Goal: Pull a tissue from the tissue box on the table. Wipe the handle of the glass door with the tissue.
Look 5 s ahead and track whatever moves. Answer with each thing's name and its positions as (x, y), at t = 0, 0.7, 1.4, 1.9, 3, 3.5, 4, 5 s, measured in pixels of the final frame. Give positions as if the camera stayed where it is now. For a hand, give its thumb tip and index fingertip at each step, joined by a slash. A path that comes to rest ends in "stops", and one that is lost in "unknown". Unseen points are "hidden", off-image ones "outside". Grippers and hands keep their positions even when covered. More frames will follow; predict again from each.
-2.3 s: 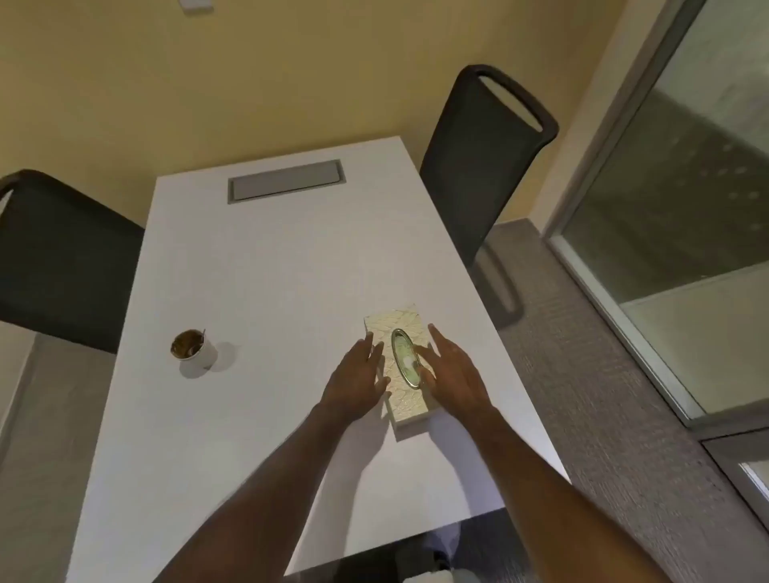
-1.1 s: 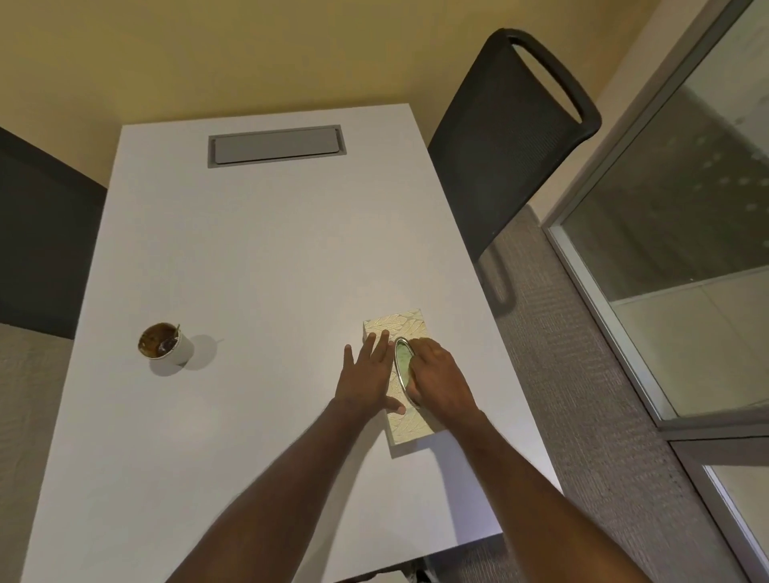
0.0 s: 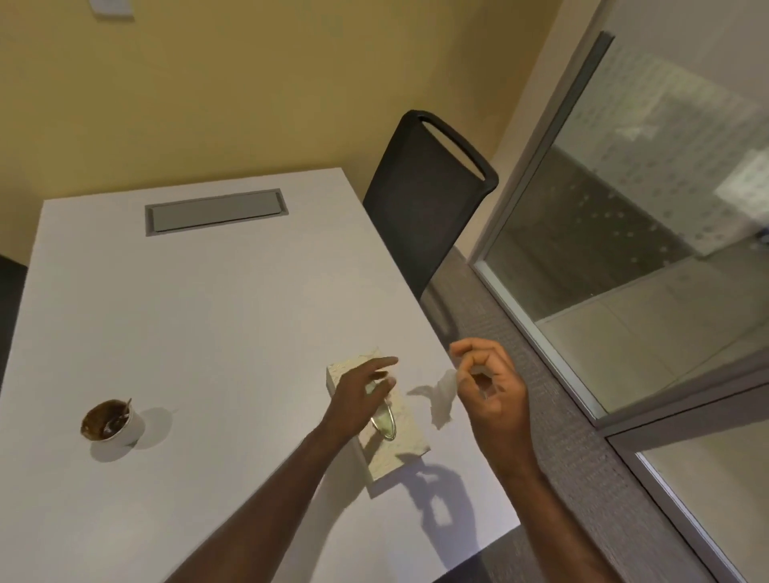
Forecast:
white paper tissue: (441, 396) (705, 435) outside outside outside outside outside outside
left hand: (391, 380)/(394, 361) (695, 400)/(690, 406) outside outside outside outside outside outside
right hand: (459, 372)/(456, 375) (761, 468)/outside outside outside outside outside outside outside

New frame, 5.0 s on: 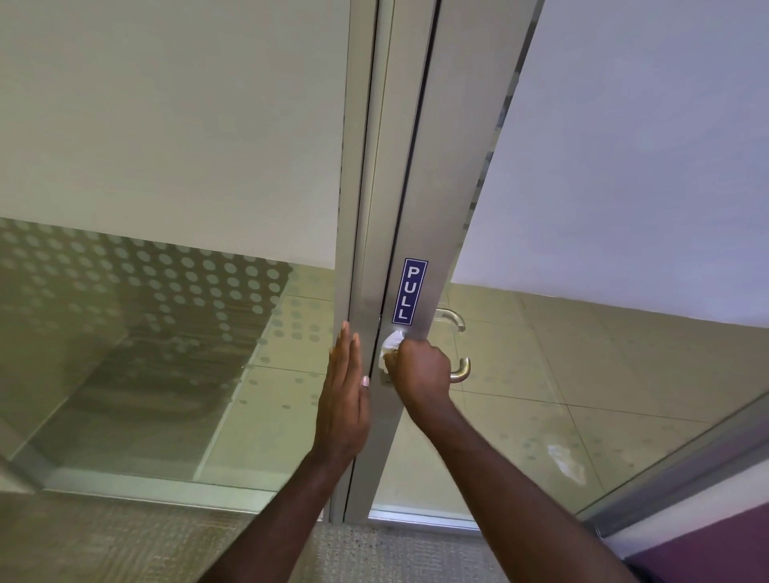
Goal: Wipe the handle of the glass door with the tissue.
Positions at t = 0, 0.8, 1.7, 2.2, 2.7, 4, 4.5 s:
white paper tissue: (394, 343) (393, 360) (476, 363) (449, 402) (453, 375) (451, 379) (436, 372)
left hand: (362, 375)/(353, 333) (381, 365)/(371, 325) (398, 375)/(388, 333) (408, 367)/(402, 327) (451, 360)/(444, 367) (446, 371)/(430, 377) (432, 368)/(418, 389)
right hand: (405, 360)/(398, 359) (420, 380)/(407, 365) (472, 372)/(464, 358) (450, 409)/(435, 407) (455, 392)/(456, 375) (476, 363)/(468, 371) (456, 380)/(441, 370)

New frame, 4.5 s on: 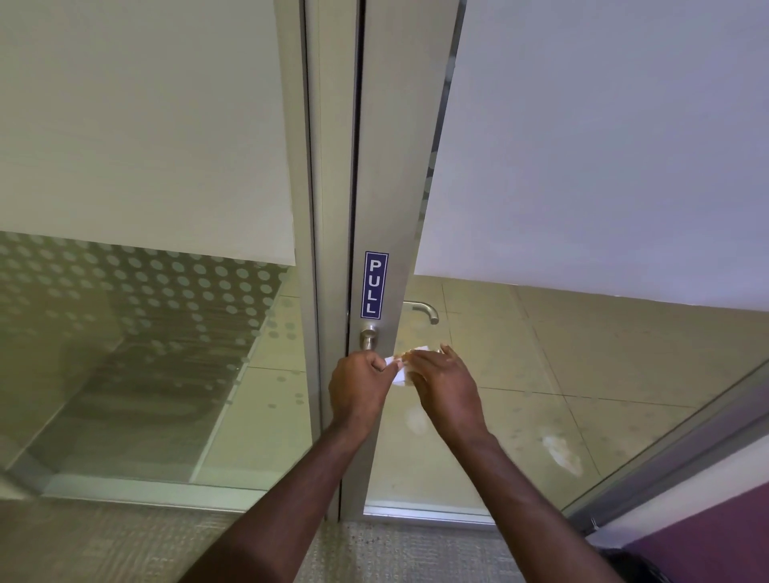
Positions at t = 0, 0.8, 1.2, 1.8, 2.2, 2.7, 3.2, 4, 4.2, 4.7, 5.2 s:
white paper tissue: (404, 365) (363, 342) (368, 335) (360, 343) (359, 340) (361, 343) (363, 338) (423, 372) (427, 371) (435, 358) (438, 362)
left hand: (401, 362)/(386, 383) (348, 368)/(332, 387) (351, 376)/(340, 393) (331, 372)/(324, 397) (321, 372)/(326, 394) (323, 373)/(334, 392) (322, 372)/(338, 392) (346, 361)/(364, 379) stops
right hand: (423, 373)/(409, 363) (366, 340)/(374, 345) (367, 333)/(377, 345) (369, 338)/(377, 342) (363, 344)/(364, 349) (369, 361)/(371, 362) (367, 347)/(369, 356) (438, 366)/(427, 363) (450, 370)/(428, 358) (441, 368)/(436, 347) (437, 362)/(428, 357)

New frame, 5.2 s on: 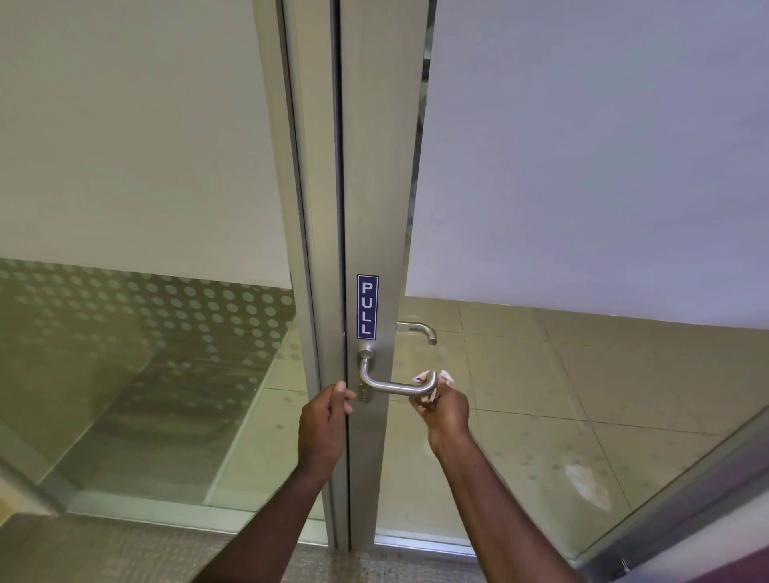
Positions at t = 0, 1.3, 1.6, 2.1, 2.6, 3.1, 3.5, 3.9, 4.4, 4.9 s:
white paper tissue: (434, 383) (433, 375) (431, 383) (313, 355) (359, 361) (362, 360) (380, 385) (423, 378) (418, 400) (403, 409)
left hand: (337, 382)/(355, 398) (336, 408)/(344, 426) (333, 406)/(336, 423) (318, 400)/(320, 418) (324, 400)/(326, 418) (334, 395)/(336, 410) (343, 382)/(356, 389) (364, 365)/(375, 376) (367, 362)/(362, 376) (378, 408)/(385, 412)
right hand: (434, 384)/(424, 378) (435, 371)/(424, 374) (436, 385)/(431, 377) (314, 354)/(318, 338) (365, 379)/(362, 373) (363, 372)/(370, 380) (386, 388)/(389, 382) (428, 382)/(426, 379) (428, 392)/(404, 390) (414, 404)/(395, 397)

